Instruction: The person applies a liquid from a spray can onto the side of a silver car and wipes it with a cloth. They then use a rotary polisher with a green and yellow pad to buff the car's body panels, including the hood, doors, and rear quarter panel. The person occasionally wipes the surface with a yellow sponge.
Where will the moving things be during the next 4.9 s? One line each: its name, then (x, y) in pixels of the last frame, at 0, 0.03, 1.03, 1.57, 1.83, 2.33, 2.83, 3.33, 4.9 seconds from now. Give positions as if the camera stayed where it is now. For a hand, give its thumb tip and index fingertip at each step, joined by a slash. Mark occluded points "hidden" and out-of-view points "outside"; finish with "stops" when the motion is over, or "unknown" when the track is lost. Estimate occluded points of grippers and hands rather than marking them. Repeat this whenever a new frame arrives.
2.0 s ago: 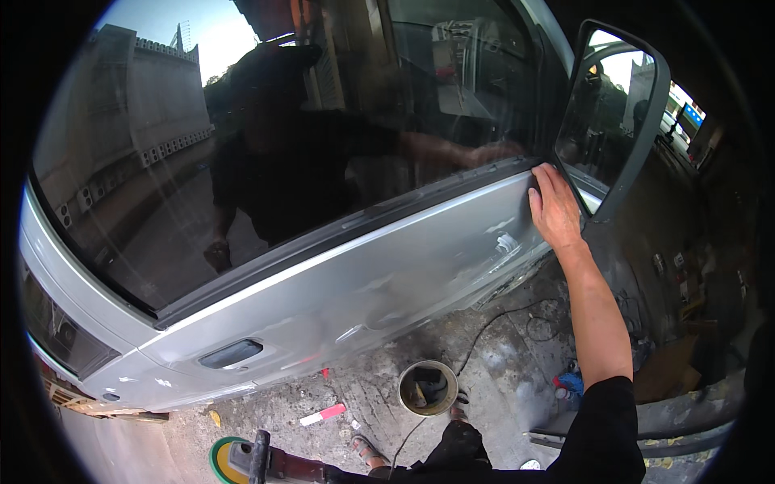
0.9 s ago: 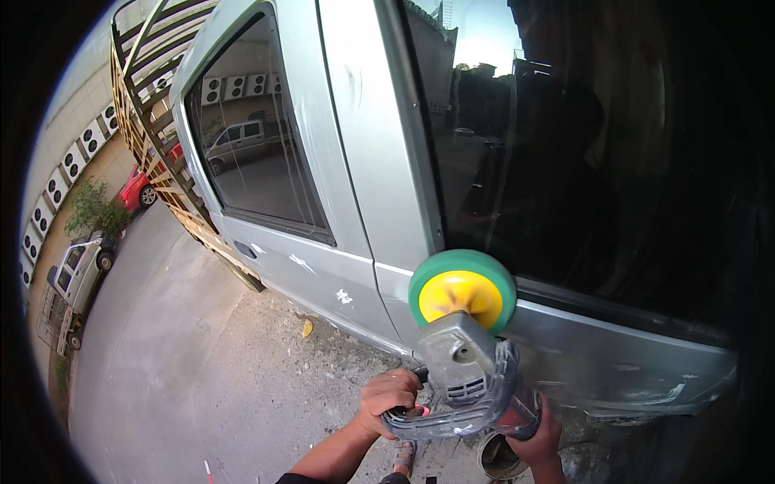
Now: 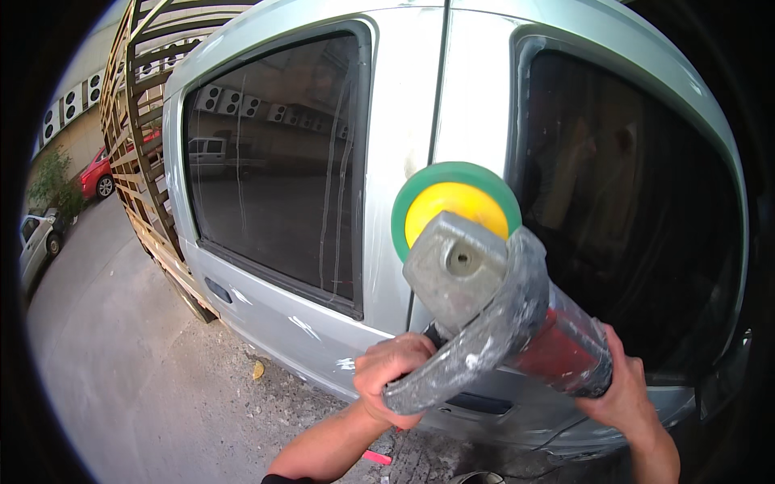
rotary polisher with green and yellow pad: (490, 296) (484, 329) (450, 391) (529, 120) outside hidden hidden outside (232, 272)
left hand: (437, 356)/(429, 347) (442, 400)/(431, 388) (417, 438)/(413, 435) (443, 205)/(439, 213) outside unknown
right hand: (583, 382)/(603, 309) (561, 410)/(585, 340) (545, 436)/(560, 381) (657, 274)/(653, 193) (689, 153)/(673, 116) (760, 274)/(756, 243) unknown

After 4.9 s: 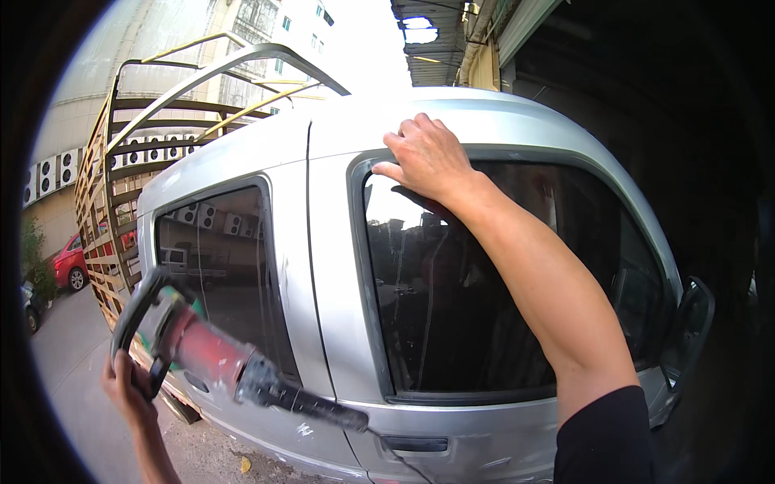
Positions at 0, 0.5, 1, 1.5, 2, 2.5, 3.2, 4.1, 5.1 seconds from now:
rotary polisher with green and yellow pad: (203, 348) (214, 434) outside outside outside (342, 463) outside (540, 476) (586, 459)
right hand: (369, 178)/(389, 152) (553, 147)/(544, 126) (520, 145)/(512, 111) (356, 174)/(362, 146) outside/(388, 479) outside outside outside outside

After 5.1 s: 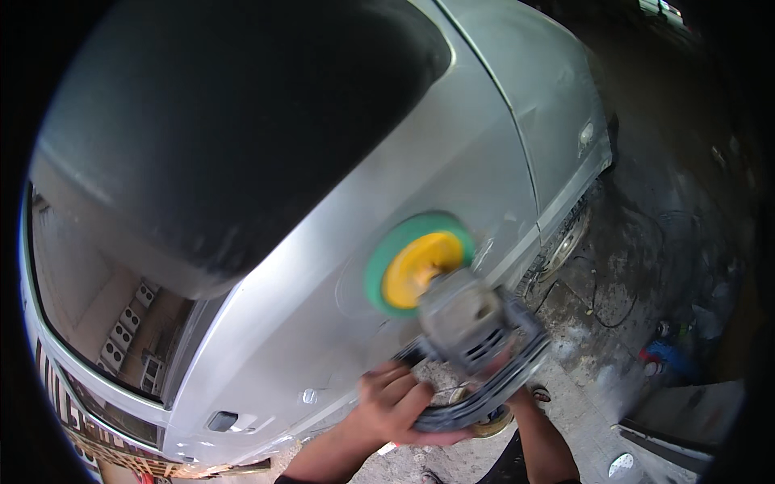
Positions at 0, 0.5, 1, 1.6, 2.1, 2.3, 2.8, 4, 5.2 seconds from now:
rotary polisher with green and yellow pad: (463, 318) (546, 260) (484, 309) (518, 297) (431, 399) (399, 420) (356, 437) (320, 451) (326, 459)
left hand: (479, 425)/(429, 395) (578, 319)/(549, 293) (506, 393)/(463, 368) (542, 366)/(513, 340) (419, 457)/(394, 436) (369, 478)/(351, 456) outside/(300, 475) outside outside/(297, 482)
right hand: (473, 380)/(481, 349) (501, 360)/(509, 337) (457, 366)/(464, 342) (482, 362)/(488, 340) (437, 418)/(445, 395) (418, 427)/(427, 402) (396, 444)/(403, 411) (385, 476)/(396, 446) (376, 460)/(373, 433)

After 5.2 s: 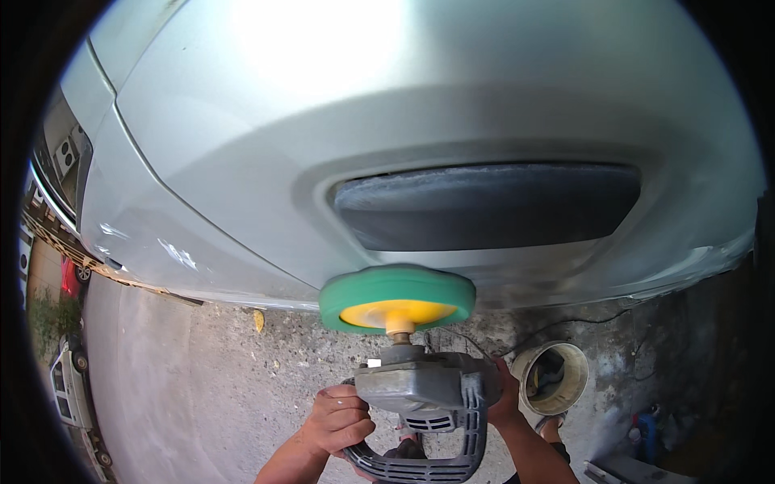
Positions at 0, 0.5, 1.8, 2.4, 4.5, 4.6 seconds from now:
rotary polisher with green and yellow pad: (414, 381) (528, 381) (600, 335) (650, 324) (388, 380) (397, 384)
left hand: (376, 442)/(370, 426) (510, 455)/(500, 428) (644, 416)/(646, 384) (679, 393)/(689, 355) (391, 440)/(381, 424) (395, 437)/(388, 424)
right hand: (461, 400)/(488, 359) (545, 373)/(535, 360) (513, 379)/(527, 352) (562, 367)/(576, 331) (413, 409)/(431, 381) (418, 408)/(436, 379)

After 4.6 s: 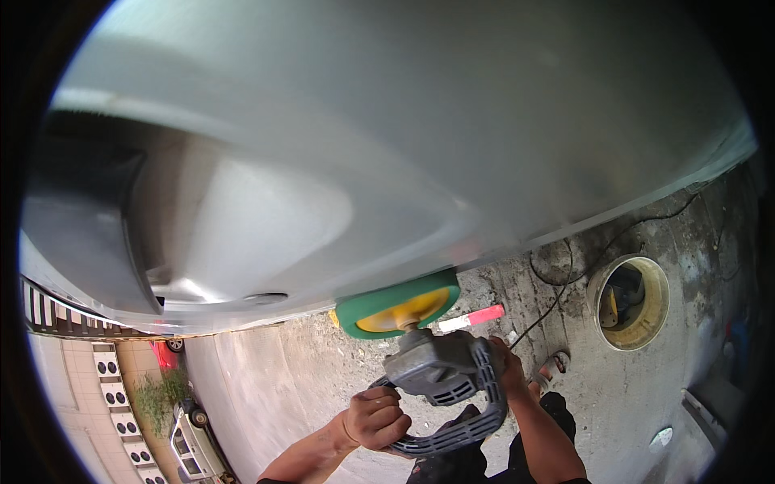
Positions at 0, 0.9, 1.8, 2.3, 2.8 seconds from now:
rotary polisher with green and yellow pad: (430, 363) (350, 353) (650, 279) (420, 309) (446, 309)
left hand: (415, 430)/(405, 418) (290, 404)/(282, 401) (703, 307)/(703, 263) (435, 402)/(426, 384) (460, 365)/(452, 343)
right hand: (472, 377)/(487, 340) (361, 366)/(359, 343) (563, 306)/(565, 293) (340, 352)/(356, 326) (362, 354)/(366, 342)

